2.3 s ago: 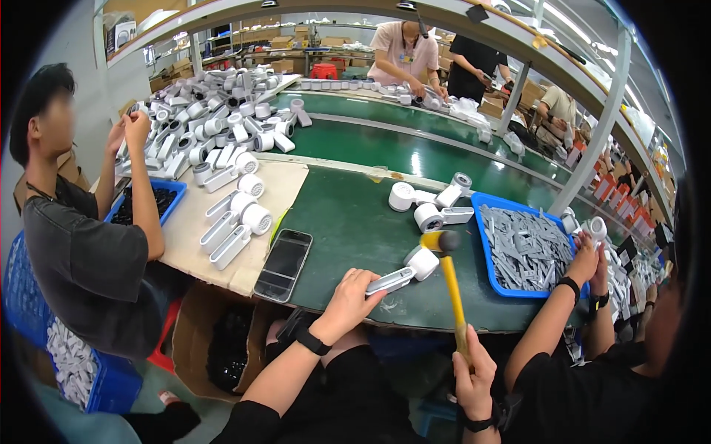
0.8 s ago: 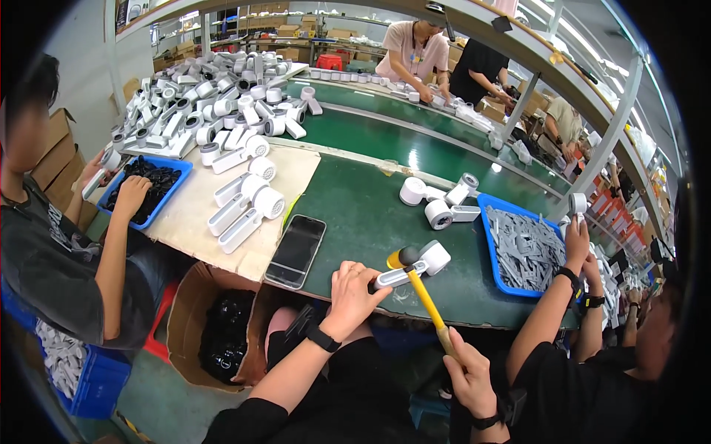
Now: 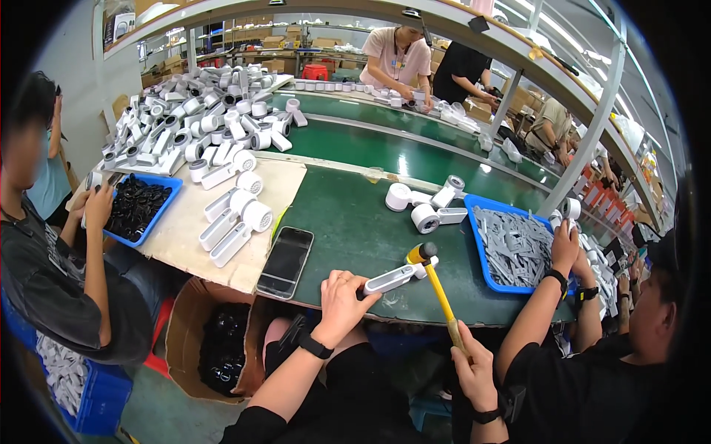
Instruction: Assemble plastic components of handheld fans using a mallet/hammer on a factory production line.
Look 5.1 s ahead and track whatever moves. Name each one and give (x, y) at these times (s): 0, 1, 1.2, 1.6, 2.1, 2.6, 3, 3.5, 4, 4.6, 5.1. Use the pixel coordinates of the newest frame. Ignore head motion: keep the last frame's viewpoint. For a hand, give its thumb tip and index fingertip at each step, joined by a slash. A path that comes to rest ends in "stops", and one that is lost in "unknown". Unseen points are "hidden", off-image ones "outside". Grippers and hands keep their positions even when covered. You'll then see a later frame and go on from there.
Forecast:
yellow-handled mallet: (440, 293) (414, 290) (424, 282) (392, 297) (379, 306) (396, 295) (383, 304) (401, 294) (420, 289) (464, 297) (442, 300)
white handheld fan: (400, 275) (371, 268) (374, 270) (372, 271) (376, 270) (374, 271) (376, 268) (376, 269) (253, 232) (247, 224) (247, 224)
white handheld fan: hidden hidden hidden hidden hidden hidden hidden hidden (454, 254) (447, 254) (411, 264)
left hand: (376, 296)/(368, 286) (352, 287)/(342, 279) (354, 288)/(344, 282) (354, 289)/(344, 280) (355, 289)/(344, 281) (356, 289)/(344, 280) (356, 289)/(345, 280) (356, 287)/(345, 279) (240, 252)/(226, 247) (439, 292)/(429, 256) (391, 279)/(385, 267)
right hand: (449, 351)/(455, 322) (441, 346)/(444, 315) (437, 342)/(441, 312) (423, 350)/(422, 320) (416, 357)/(412, 325) (422, 353)/(422, 322) (418, 355)/(416, 326) (427, 342)/(428, 313) (433, 343)/(438, 312) (462, 340)/(472, 318) (448, 355)/(455, 328)

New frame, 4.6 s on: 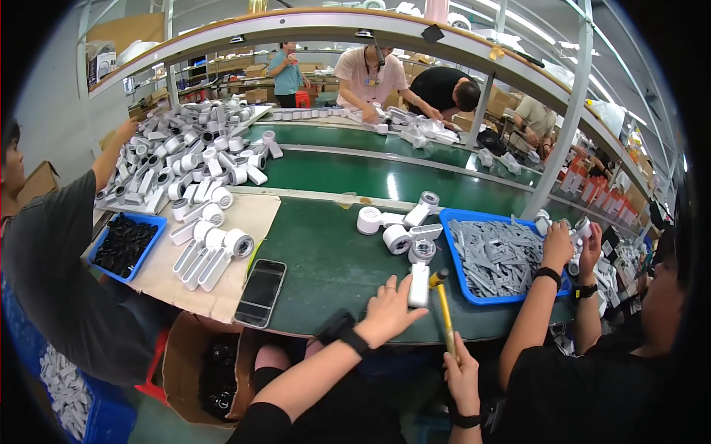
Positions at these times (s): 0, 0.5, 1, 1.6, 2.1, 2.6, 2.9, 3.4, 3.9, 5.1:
yellow-handled mallet: (446, 313) (420, 319) (386, 317) (383, 321) (386, 306) (372, 317) (381, 311) (369, 327) (386, 321) (380, 299)
white handheld fan: (420, 273) (382, 287) (362, 291) (363, 292) (361, 292) (360, 292) (361, 293) (362, 292) (363, 293) (333, 289)
left hand: (418, 311)/(404, 276) (366, 302)/(360, 291) (347, 309)/(339, 299) (349, 310)/(342, 300) (342, 314)/(333, 306) (343, 316)/(334, 307) (342, 316)/(333, 306) (343, 316)/(332, 308) (342, 316)/(333, 308) (322, 310)/(312, 303)
right hand: (447, 356)/(456, 333) (430, 373)/(436, 346) (414, 367)/(414, 337) (414, 372)/(414, 343) (411, 371)/(412, 338) (409, 373)/(406, 343) (410, 373)/(407, 342) (408, 376)/(403, 346) (417, 370)/(414, 340) (411, 361)/(410, 327)

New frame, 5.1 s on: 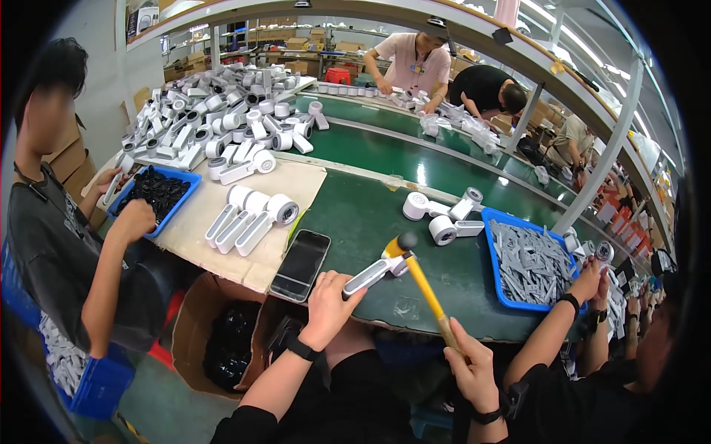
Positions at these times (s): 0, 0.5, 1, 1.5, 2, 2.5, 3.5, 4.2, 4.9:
yellow-handled mallet: (425, 286) (403, 297) (406, 295) (412, 295) (408, 293) (434, 303) (467, 317) (477, 317) (422, 303)
white handheld fan: (378, 271) (382, 272) (383, 270) (383, 270) (382, 270) (335, 241) (288, 210) stops
white handheld fan: (455, 230) (455, 230) (455, 230) (455, 230) (455, 230) (455, 230) (455, 230) (443, 228) (390, 269)
left hand: (361, 290)/(352, 282) (363, 289)/(354, 282) (364, 289)/(353, 281) (364, 290)/(354, 284) (364, 289)/(355, 283) (317, 261)/(305, 256) (449, 243)/(449, 227) (464, 239)/(463, 231) (360, 291)/(362, 267)
right hand: (445, 353)/(451, 319) (434, 352)/(434, 322) (425, 357)/(426, 326) (431, 354)/(433, 323) (431, 350)/(434, 319) (444, 357)/(453, 329) (463, 368)/(476, 345) (467, 367)/(479, 345) (440, 357)/(445, 327)

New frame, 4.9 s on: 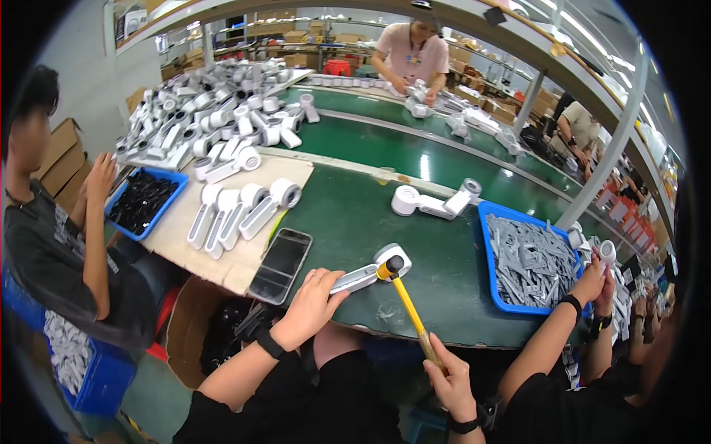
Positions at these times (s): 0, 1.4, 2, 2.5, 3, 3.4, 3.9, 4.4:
yellow-handled mallet: (409, 306) (372, 311) (382, 305) (404, 296) (414, 297) (409, 302) (399, 295) (368, 316)
white handheld fan: (373, 271) (370, 276) (371, 275) (370, 276) (373, 276) (356, 268) stops
left hand: (342, 293)/(344, 268) (345, 299)/(335, 286) (346, 298)/(335, 287) (346, 299)/(337, 286) (353, 298)/(345, 275) (344, 293)/(336, 281) (345, 295)/(337, 286) (344, 296)/(333, 289)
right hand: (426, 364)/(432, 333) (411, 370)/(409, 339) (409, 371)/(409, 339) (427, 356)/(432, 325) (432, 355)/(439, 325) (431, 364)/(436, 332) (416, 359)/(417, 329) (403, 374)/(400, 343)

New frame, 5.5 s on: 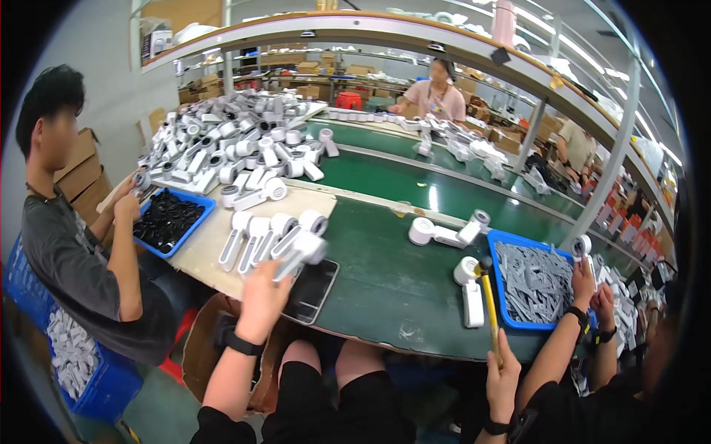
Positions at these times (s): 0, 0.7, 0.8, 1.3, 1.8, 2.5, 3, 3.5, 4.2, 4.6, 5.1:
yellow-handled mallet: (490, 303) (472, 322) (471, 324) (428, 317) (418, 326) (397, 332) (404, 330) (433, 320) (418, 320) (433, 334) (405, 351)
white handheld fan: (299, 256) (281, 251) stops
white handheld fan: (470, 289) (441, 281) (438, 280) (404, 299) (404, 299) (403, 303) (405, 302) (405, 302) (394, 297) (380, 284) (368, 286)
left hand: (286, 278)/(279, 263) (427, 316)/(419, 277) (425, 314)/(421, 284) (380, 313)/(373, 303) (382, 313)/(375, 303) (373, 321)/(365, 311) (375, 321)/(365, 312) (375, 321)/(367, 310) (360, 316)/(352, 304) (341, 285)/(352, 286) (343, 294)/(340, 284)
right hand: (490, 356)/(501, 331) (464, 373)/(477, 349) (464, 377)/(477, 352) (444, 374)/(451, 345) (440, 378)/(445, 349) (433, 384)/(432, 354) (429, 384)/(429, 355) (444, 382)/(447, 353) (432, 371)/(435, 347) (424, 389)/(417, 374) (399, 395)/(405, 368)

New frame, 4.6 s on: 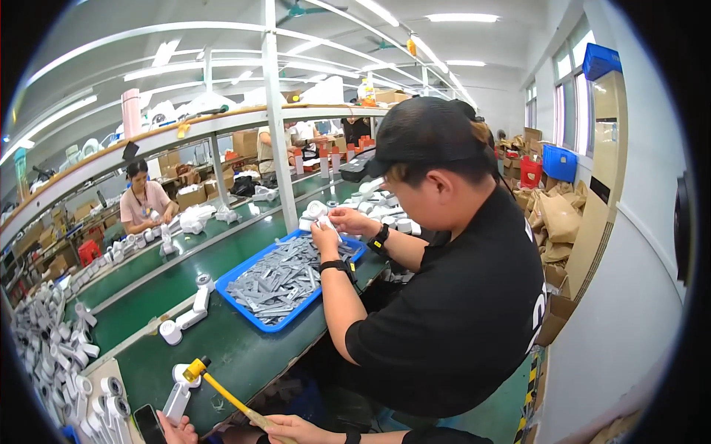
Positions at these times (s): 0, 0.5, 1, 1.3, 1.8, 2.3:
yellow-handled mallet: (224, 393) (229, 418) (211, 403) (214, 398) (210, 419) (214, 391)
left hand: (165, 414)/(175, 408) (178, 418)/(170, 413) (196, 415)/(187, 415) stops
right hand: (265, 426)/(254, 422) (264, 443)/(247, 425) (267, 421)/(242, 403) (266, 418)/(242, 400) (263, 429)/(236, 414) (262, 407)/(240, 388)

